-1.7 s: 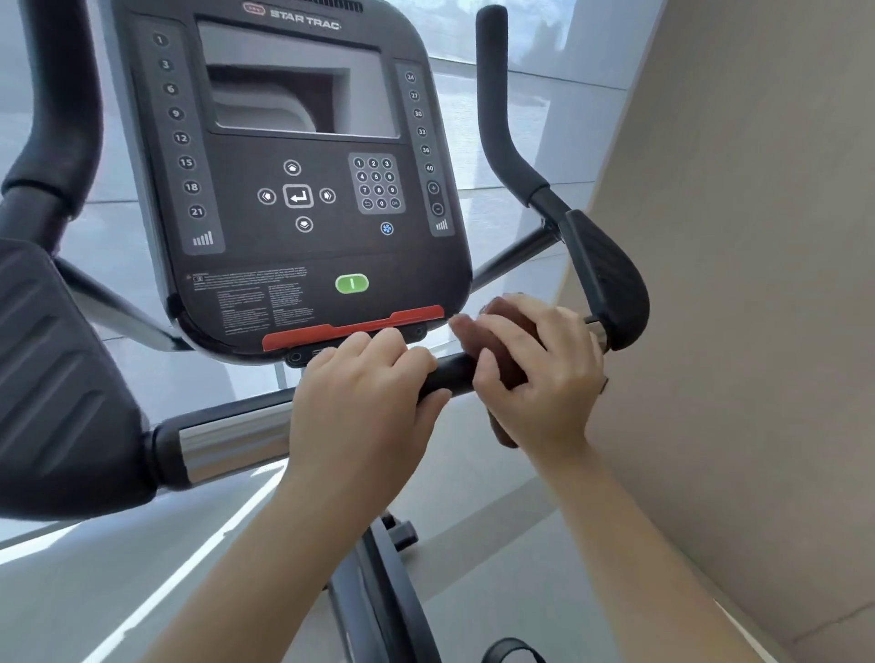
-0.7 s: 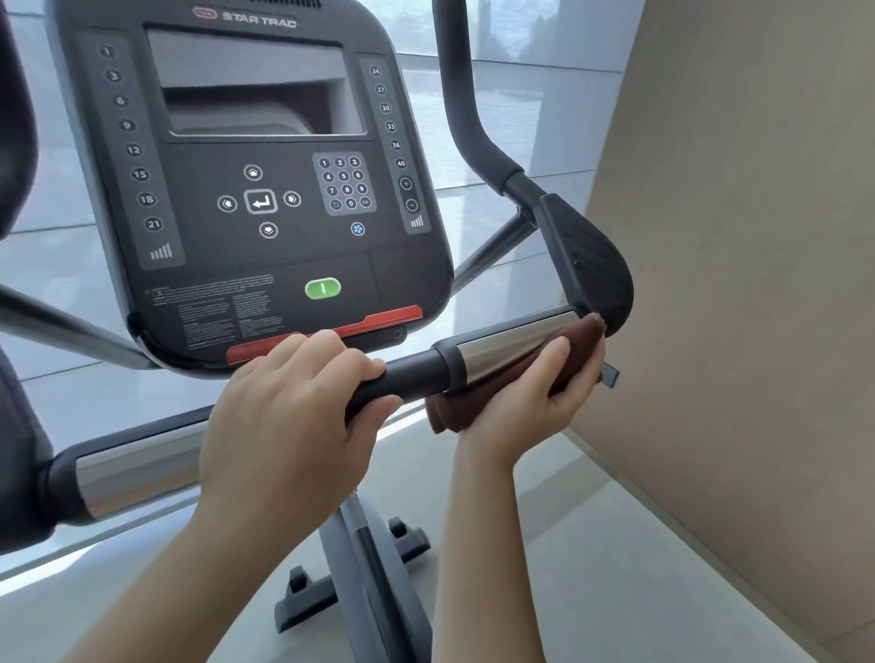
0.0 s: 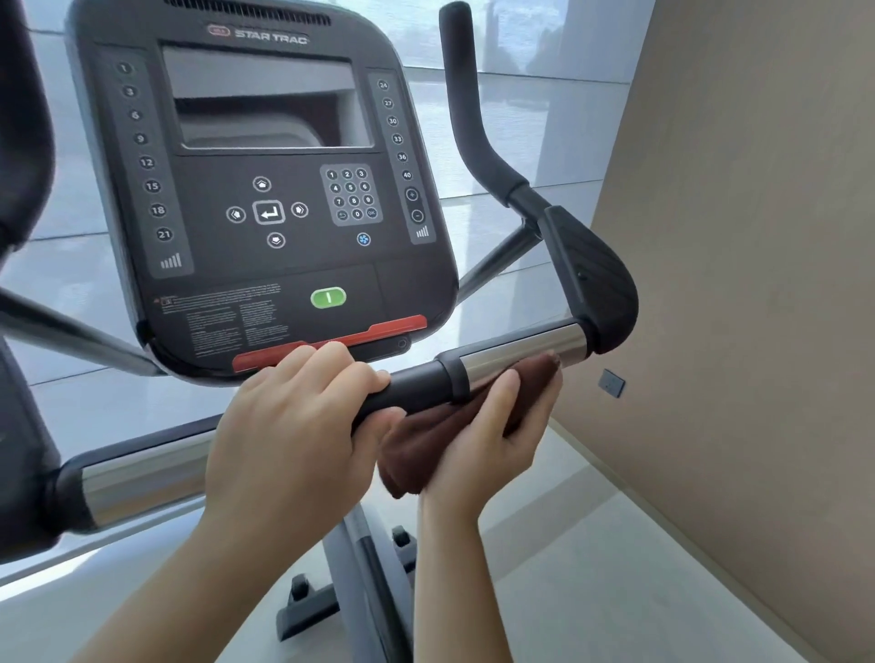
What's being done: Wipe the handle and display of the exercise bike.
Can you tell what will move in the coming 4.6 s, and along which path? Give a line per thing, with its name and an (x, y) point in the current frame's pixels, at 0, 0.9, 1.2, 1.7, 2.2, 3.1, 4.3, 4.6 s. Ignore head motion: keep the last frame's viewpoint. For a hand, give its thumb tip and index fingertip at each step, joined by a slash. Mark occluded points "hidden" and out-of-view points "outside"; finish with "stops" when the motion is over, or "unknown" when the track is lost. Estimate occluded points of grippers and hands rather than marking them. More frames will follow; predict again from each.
brown rag: (451, 424) (586, 355) (445, 413) (203, 659) hidden hidden outside outside
left hand: (390, 404)/(366, 391) (455, 408)/(460, 369) (346, 468)/(351, 430) (125, 639)/(157, 578) unknown
right hand: (508, 371)/(554, 351) (569, 306)/(564, 292) (411, 372)/(419, 337) (156, 596)/(213, 510) unknown

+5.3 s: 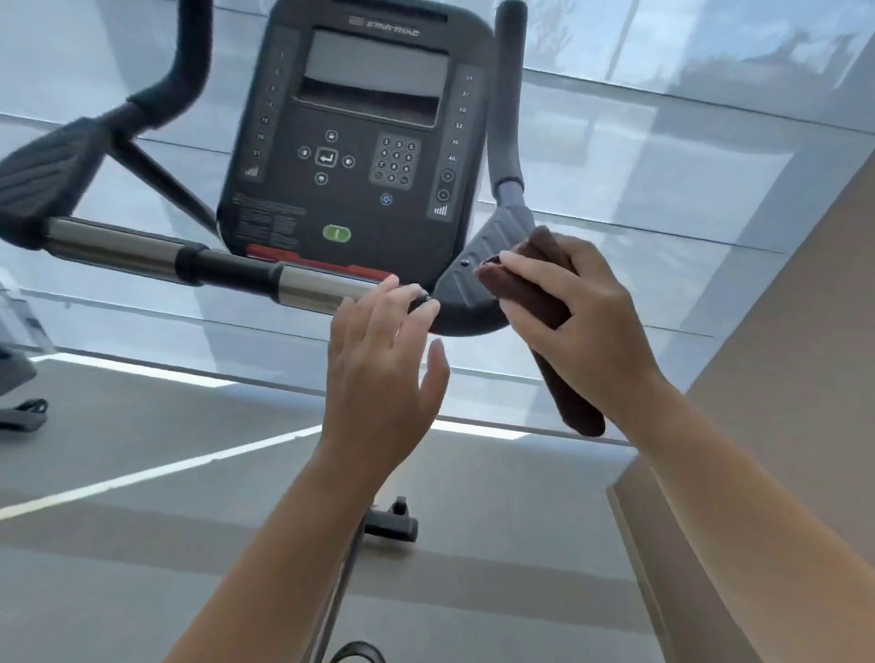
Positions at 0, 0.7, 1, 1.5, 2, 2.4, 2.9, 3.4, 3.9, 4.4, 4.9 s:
brown rag: (541, 308) (515, 242) (486, 306) (483, 314) (502, 281) (540, 215) (552, 279) (496, 213) (487, 262) (517, 207) (486, 296)
left hand: (426, 338)/(421, 311) (418, 302)/(411, 287) (420, 304)/(413, 291) (424, 307)/(412, 293) (424, 305)/(412, 293) (427, 300)/(410, 291) (430, 307)/(411, 292) (434, 302)/(413, 291) (428, 309)/(413, 291) stops
right hand: (508, 299)/(504, 254) (483, 238)/(469, 214) (455, 294)/(447, 278) (452, 316)/(444, 299) (467, 267)/(457, 251) (512, 202)/(502, 177) (515, 272)/(503, 245) (483, 235)/(471, 186) (477, 282)/(466, 240) (496, 212)/(486, 179) (469, 309)/(470, 265)

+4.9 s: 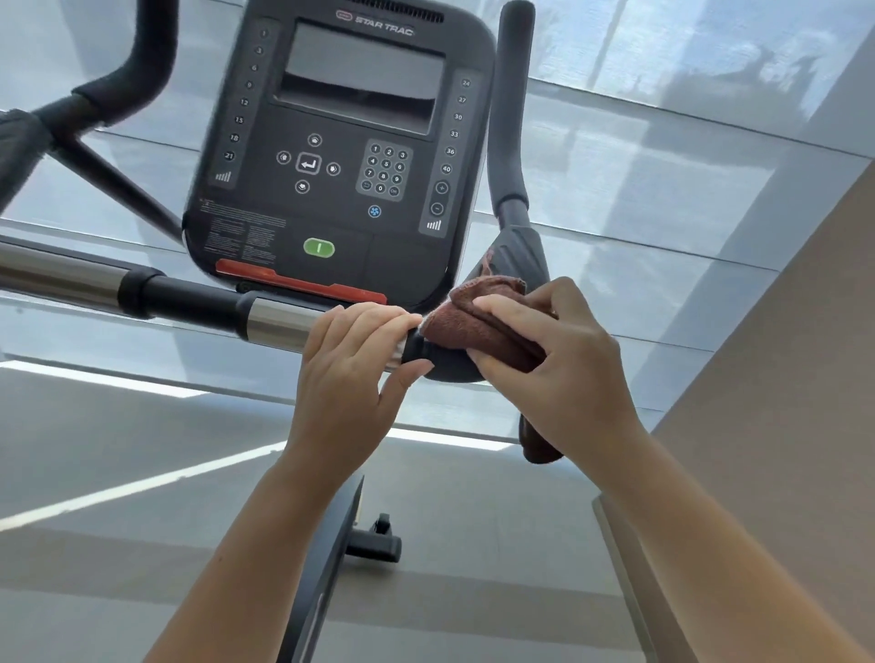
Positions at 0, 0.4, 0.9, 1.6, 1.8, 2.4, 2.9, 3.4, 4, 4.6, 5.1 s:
brown rag: (492, 335) (566, 280) (546, 146) (531, 96) (530, 87) (513, 127) (516, 127) (502, 84) (489, 59) (503, 76) (513, 61)
left hand: (422, 348)/(408, 324) (438, 296)/(434, 295) (511, 192)/(505, 141) (518, 190)/(510, 164) (516, 188)/(513, 166) (501, 203)/(501, 174) stops
right hand: (473, 350)/(474, 299) (554, 256)/(568, 208) (541, 130)/(560, 85) (523, 84)/(539, 46) (527, 76)/(543, 37) (499, 132)/(495, 94) (504, 138)/(496, 102) (493, 91)/(491, 51) (489, 68)/(473, 43) (487, 89)/(465, 90) (484, 100)/(461, 111)

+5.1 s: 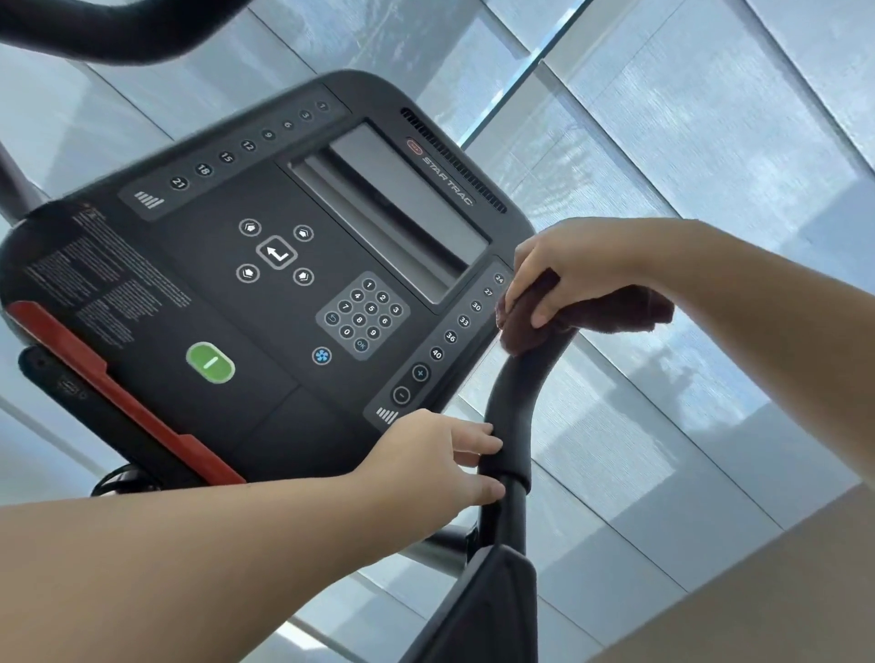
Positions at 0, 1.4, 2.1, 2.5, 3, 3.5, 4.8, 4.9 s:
brown rag: (581, 309) (551, 351) (549, 415) (553, 424) (540, 462) (540, 407) (553, 288) (551, 285)
left hand: (501, 477)/(505, 428) (502, 497)/(517, 459) (522, 506)/(511, 435) (515, 520)/(519, 456) (520, 519)/(515, 464) (537, 485)/(522, 451) (545, 476)/(518, 444) (544, 475)/(516, 443)
right hand: (528, 325)/(494, 317) (538, 359)/(539, 323) (534, 409)/(567, 374) (539, 407)/(578, 378) (540, 446)/(562, 412) (554, 400)/(566, 381) (580, 289)/(567, 254) (578, 286)/(565, 250)

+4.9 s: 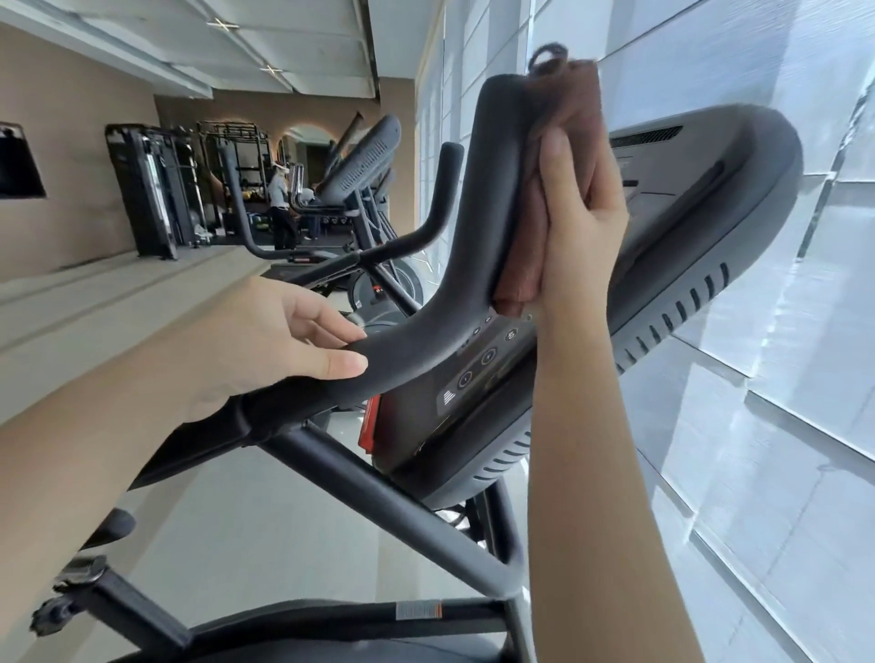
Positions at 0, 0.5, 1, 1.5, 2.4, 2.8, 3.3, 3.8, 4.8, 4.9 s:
brown rag: (541, 175) (543, 222) (531, 267) (465, 375) (250, 391) (189, 379) (136, 393) (103, 394) (76, 438) (63, 448)
left hand: (362, 377)/(369, 347) (364, 376)/(373, 347) (380, 369)/(375, 341) (363, 375)/(371, 335) (149, 469)/(175, 410) (70, 485)/(111, 429) (81, 483)/(99, 440) (49, 484)/(84, 453) outside/(15, 514) outside
right hand: (540, 146)/(558, 122) (539, 186)/(549, 165) (533, 234)/(542, 214) (486, 341)/(517, 333) (228, 389)/(241, 337) (161, 379)/(163, 346) (117, 399)/(112, 370) (89, 404)/(75, 370) (70, 443)/(63, 399) (57, 461)/(51, 412)

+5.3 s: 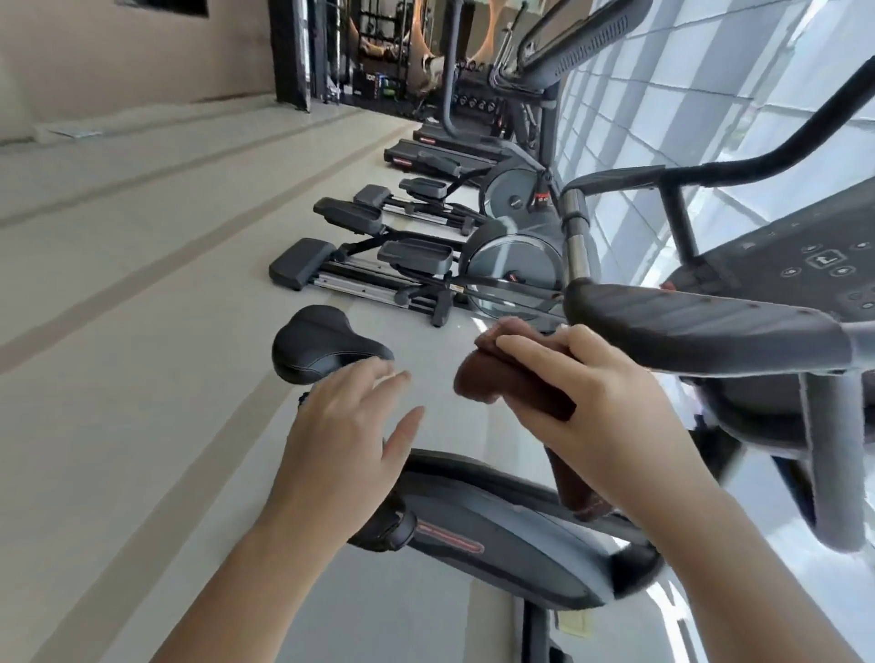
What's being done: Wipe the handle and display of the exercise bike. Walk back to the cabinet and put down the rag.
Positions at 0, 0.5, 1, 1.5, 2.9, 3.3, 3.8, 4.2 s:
brown rag: (526, 390) (175, 395) outside outside outside outside outside outside
left hand: (414, 403)/(401, 384) (42, 435)/(39, 418) outside outside outside outside outside outside
right hand: (510, 399)/(499, 338) (149, 405)/(125, 352) outside outside outside outside outside outside

